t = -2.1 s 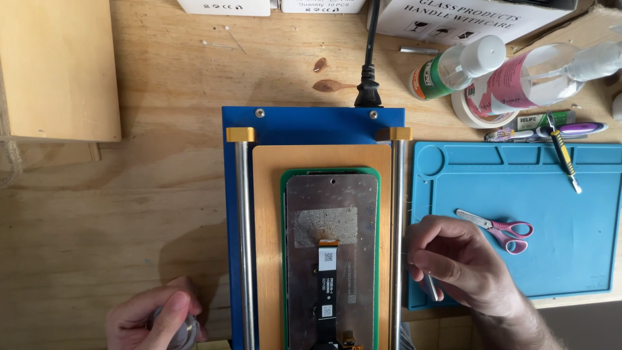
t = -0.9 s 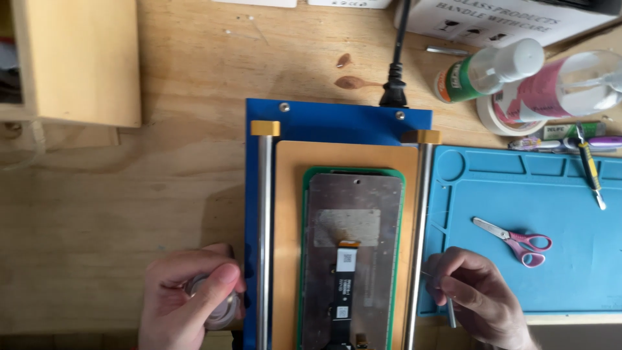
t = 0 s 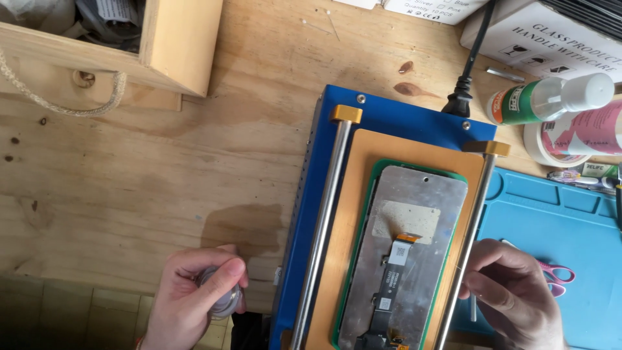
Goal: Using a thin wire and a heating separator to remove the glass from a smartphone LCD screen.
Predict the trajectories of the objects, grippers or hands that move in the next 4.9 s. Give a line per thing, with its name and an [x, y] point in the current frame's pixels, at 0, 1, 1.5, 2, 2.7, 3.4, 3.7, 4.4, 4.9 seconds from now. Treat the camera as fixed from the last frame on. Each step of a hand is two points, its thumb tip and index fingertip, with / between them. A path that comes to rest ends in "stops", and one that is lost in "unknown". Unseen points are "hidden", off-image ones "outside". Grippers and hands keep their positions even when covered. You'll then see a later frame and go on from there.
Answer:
clear plastic wire spool: [222, 295] [253, 289] [221, 307] [241, 285] [251, 298] [225, 312] [240, 296] [237, 312] [214, 330]
small metal rod (wire handle): [473, 307] [467, 322] [472, 306] [467, 320] [472, 321] [464, 313] [467, 329] [469, 325] [463, 313]
left hand: [242, 262]/[244, 292] [274, 256]/[274, 285] [242, 274]/[248, 303] [253, 255]/[260, 278] [273, 265]/[274, 293] [241, 279]/[245, 307] [257, 263]/[260, 290] [259, 280]/[265, 302] [233, 296]/[242, 320]
right hand: [471, 278]/[464, 277] [469, 293]/[462, 298] [471, 281]/[465, 280] [468, 296]/[461, 302] [475, 297]/[469, 301] [465, 289]/[457, 290] [469, 305]/[464, 311] [475, 301]/[468, 302] [464, 287]/[457, 284]

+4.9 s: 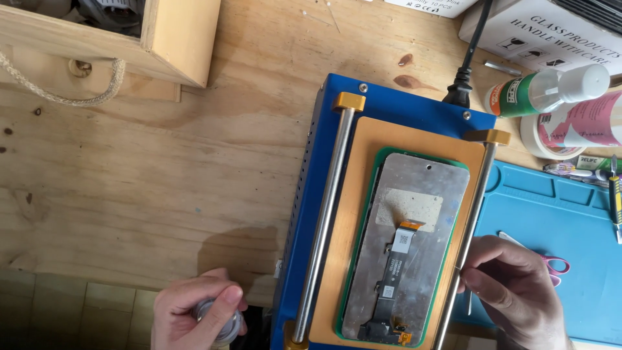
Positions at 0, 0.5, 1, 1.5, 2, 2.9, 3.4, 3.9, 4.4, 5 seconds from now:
clear plastic wire spool: [222, 322] [247, 294] [261, 295] [230, 319] [241, 291] [245, 301] [236, 304] [276, 287] [250, 309] [236, 306]
small metal rod (wire handle): [468, 302] [474, 320] [475, 332] [475, 316] [482, 333] [490, 332] [487, 334] outside [490, 340] [478, 341]
thin cutting wire: hidden hidden hidden hidden [459, 293] [461, 296] [450, 299] [465, 318] [465, 306] [448, 305]
left hand: [241, 288]/[249, 312] [268, 263]/[270, 288] [287, 262]/[286, 292] [252, 287]/[255, 316] [253, 258]/[256, 279] [255, 268]/[253, 294] [242, 271]/[244, 294] [288, 260]/[283, 280] [259, 274]/[258, 302] [245, 273]/[247, 295]
right hand: [469, 276]/[462, 274] [478, 297]/[468, 301] [482, 307]/[471, 310] [474, 292]/[466, 293] [475, 307]/[470, 313] [483, 308]/[479, 315] [473, 308]/[470, 315] [472, 335]/[466, 343] [483, 319]/[480, 323] [470, 314]/[465, 322]

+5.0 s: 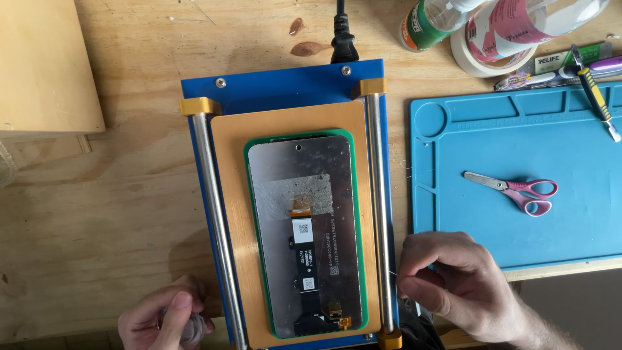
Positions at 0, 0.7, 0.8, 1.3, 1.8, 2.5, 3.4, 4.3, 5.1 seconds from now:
clear plastic wire spool: [187, 328] [192, 327] [191, 333] [190, 327] [190, 314] outside [188, 341] [182, 329] [178, 343]
small metal rod (wire handle): [416, 307] [436, 309] [429, 304] [420, 299] [427, 312] [419, 294] [431, 302] [409, 297] [416, 287]
thin cutting wire: [393, 273] [406, 275] [402, 272] [396, 270] [400, 282] [383, 270] hidden hidden hidden
left hand: [186, 295]/[202, 312] [192, 292]/[211, 315] [187, 298]/[207, 318] [188, 295]/[204, 317] [201, 284]/[216, 304] [187, 318]/[212, 333] [195, 307]/[222, 325] [196, 296]/[211, 318] [187, 313]/[212, 331]
right hand: [403, 282]/[405, 289] [427, 284]/[425, 294] [418, 281]/[418, 289] [409, 276]/[408, 285] [426, 289]/[420, 296] [415, 268]/[411, 271] [429, 272]/[426, 276] [406, 271]/[404, 278] [415, 266]/[413, 269]

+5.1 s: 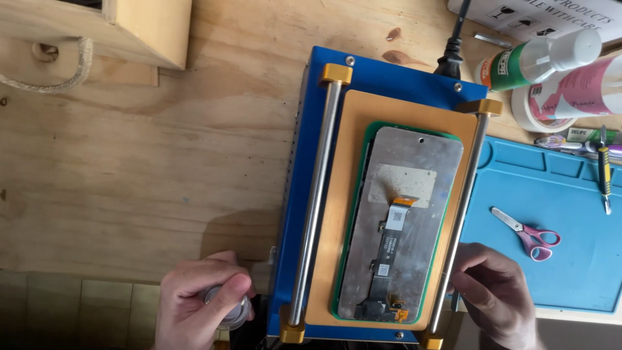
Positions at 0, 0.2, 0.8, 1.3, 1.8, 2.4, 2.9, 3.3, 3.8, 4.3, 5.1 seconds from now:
clear plastic wire spool: [229, 308] [219, 317] [246, 290] [241, 299] [224, 312] [259, 292] [229, 305] [208, 320] [244, 295] [246, 296] [226, 306]
small metal rod (wire handle): [455, 299] [462, 297] [450, 323] [457, 310] [464, 298] [450, 320] [452, 311] [454, 303] [448, 320] [454, 314] [450, 315]
left hand: [249, 278]/[258, 304] [235, 285]/[248, 309] [263, 260]/[269, 284] [257, 274]/[263, 292] [232, 278]/[237, 309] [278, 268]/[280, 291] [246, 278]/[253, 305] [217, 289]/[232, 309] [262, 267]/[271, 289] [267, 267]/[273, 288] [235, 276]/[249, 294]
right hand: [459, 280]/[452, 283] [466, 276]/[457, 278] [456, 301]/[446, 307] [458, 290]/[450, 294] [455, 278]/[453, 282] [452, 299]/[445, 307] [455, 292]/[446, 296] [452, 282]/[443, 284] [452, 298]/[442, 304] [458, 290]/[447, 297] [454, 291]/[444, 296]

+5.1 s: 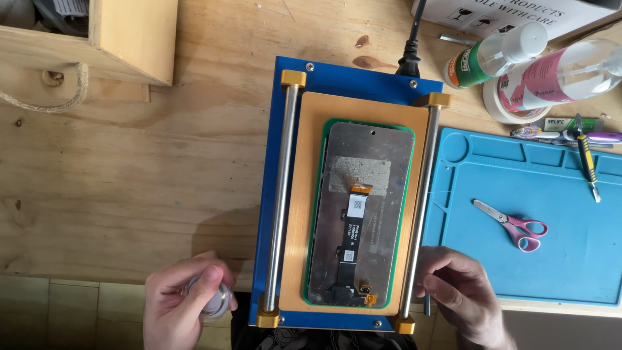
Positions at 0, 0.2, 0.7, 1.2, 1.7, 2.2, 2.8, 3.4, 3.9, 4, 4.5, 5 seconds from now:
clear plastic wire spool: [211, 297] [224, 292] [211, 291] [197, 297] [231, 286] [215, 292] [192, 301] [222, 286] [202, 308] [198, 311] [199, 297] [227, 290]
small metal rod (wire handle): [427, 303] [432, 310] [436, 302] [430, 300] [436, 322] [435, 309] [427, 307] [428, 324] [438, 304] [439, 304] [421, 311] [426, 323]
left hand: [218, 269]/[234, 288] [234, 263]/[248, 283] [223, 263]/[237, 285] [204, 269]/[219, 285] [246, 257]/[253, 281] [231, 266]/[239, 290] [201, 274]/[213, 292] [241, 263]/[246, 285] [219, 280]/[231, 302] [212, 284]/[225, 304] [215, 273]/[226, 292] [247, 266]/[252, 290]
right hand: [429, 280]/[421, 285] [435, 286]/[427, 292] [437, 278]/[431, 285] [428, 276]/[422, 282] [432, 293]/[428, 299] [433, 284]/[430, 292] [423, 282]/[416, 287] [429, 297]/[424, 306] [434, 279]/[431, 281] [434, 279]/[434, 283] [420, 286]/[415, 294] [424, 298]/[417, 303]

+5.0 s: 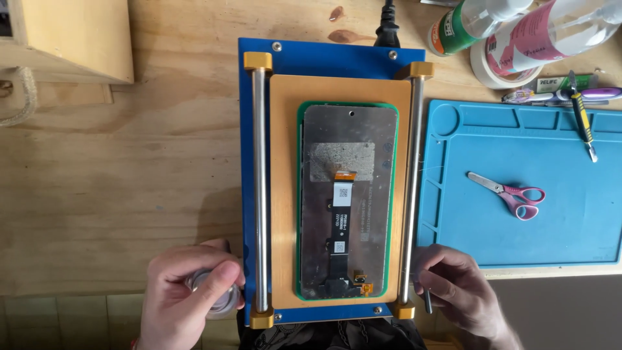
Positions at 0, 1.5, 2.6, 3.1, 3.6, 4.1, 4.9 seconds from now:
clear plastic wire spool: [218, 293] [210, 295] [193, 303] [216, 306] [200, 323] [184, 316] [217, 302]
small metal rod (wire handle): [428, 301] [421, 306] [422, 305] [429, 306] [427, 288] [419, 295] [426, 307]
left hand: [236, 266]/[245, 289] [223, 265]/[238, 285] [202, 273]/[218, 292] [230, 279]/[244, 295] [211, 296]/[227, 313] [192, 287]/[208, 305] [234, 279]/[244, 293]

